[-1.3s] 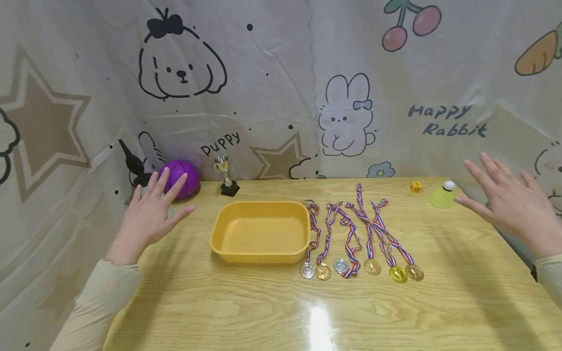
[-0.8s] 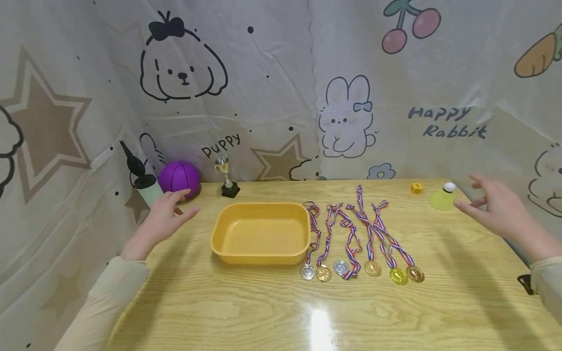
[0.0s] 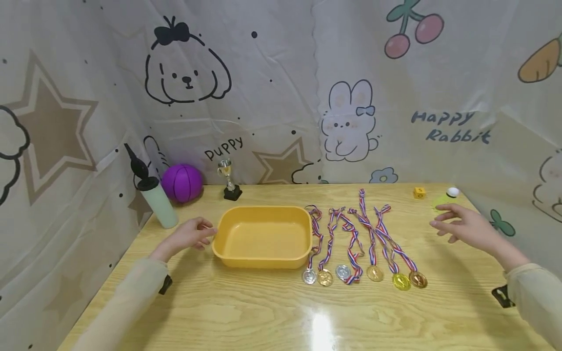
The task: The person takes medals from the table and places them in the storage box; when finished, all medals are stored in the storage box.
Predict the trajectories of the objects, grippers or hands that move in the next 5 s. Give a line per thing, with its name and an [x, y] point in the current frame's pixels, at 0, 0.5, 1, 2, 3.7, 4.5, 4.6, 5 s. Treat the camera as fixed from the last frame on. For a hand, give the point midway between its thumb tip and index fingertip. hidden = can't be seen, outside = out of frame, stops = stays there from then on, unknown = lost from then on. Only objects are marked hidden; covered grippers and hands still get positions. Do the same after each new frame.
bronze medal with striped ribbon: [418, 280] [418, 280] [418, 280] [419, 279] hidden [381, 228] [367, 226] [307, 222]
right hand: [428, 213] [407, 233] [399, 246] [400, 257] unknown

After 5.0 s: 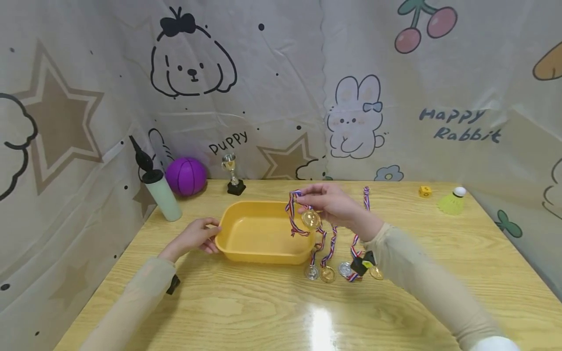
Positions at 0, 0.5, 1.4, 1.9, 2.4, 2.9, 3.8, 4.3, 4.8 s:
bronze medal with striped ribbon: [311, 219] [255, 227] [241, 244] [244, 248] stops
right hand: [298, 198] [253, 207] [243, 225] [244, 230] [245, 230] [249, 222] [362, 211] [391, 234] [389, 247]

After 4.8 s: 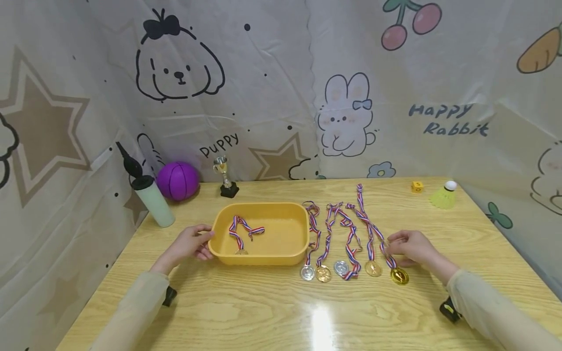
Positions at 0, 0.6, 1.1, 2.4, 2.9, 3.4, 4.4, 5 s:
yellow-gold medal with striped ribbon: [399, 276] [399, 276] [400, 277] [393, 275] [394, 272] [393, 272] [393, 270] [392, 260]
right hand: [383, 243] [381, 248] [382, 249] [382, 247] [383, 243] [386, 243] [383, 238] [384, 227]

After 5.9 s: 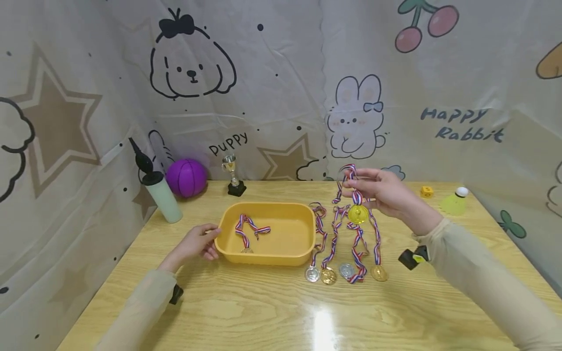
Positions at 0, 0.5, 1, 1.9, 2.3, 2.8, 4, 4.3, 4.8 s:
yellow-gold medal with striped ribbon: [357, 214] [295, 219] [257, 241] [268, 251] stops
right hand: [343, 179] [285, 184] [254, 210] [261, 226] [263, 229] [265, 229] [340, 223] [371, 225] [378, 237]

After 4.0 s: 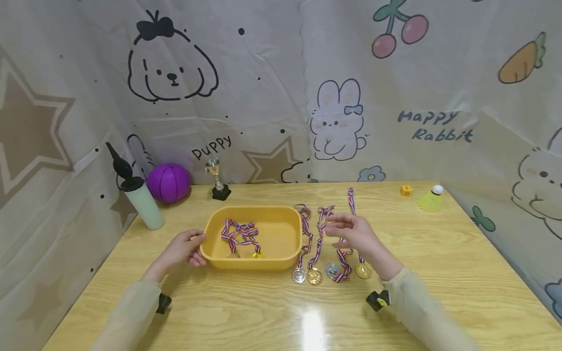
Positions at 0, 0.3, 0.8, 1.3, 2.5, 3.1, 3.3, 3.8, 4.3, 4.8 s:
right hand: [324, 223] [354, 224] [362, 235] [360, 238] [357, 246] [358, 243] [358, 243] stops

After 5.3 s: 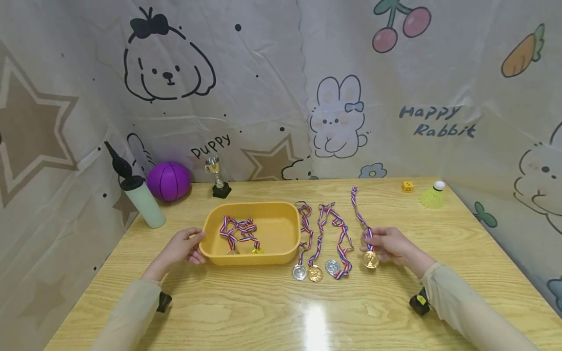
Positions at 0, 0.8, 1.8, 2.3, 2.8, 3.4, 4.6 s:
copper-gold medal with striped ribbon: [371, 259] [368, 236] [311, 227] [273, 224] [269, 233] [270, 245] [270, 249]
right hand: [359, 236] [357, 207] [296, 191] [263, 191] [262, 206] [265, 221] [261, 226]

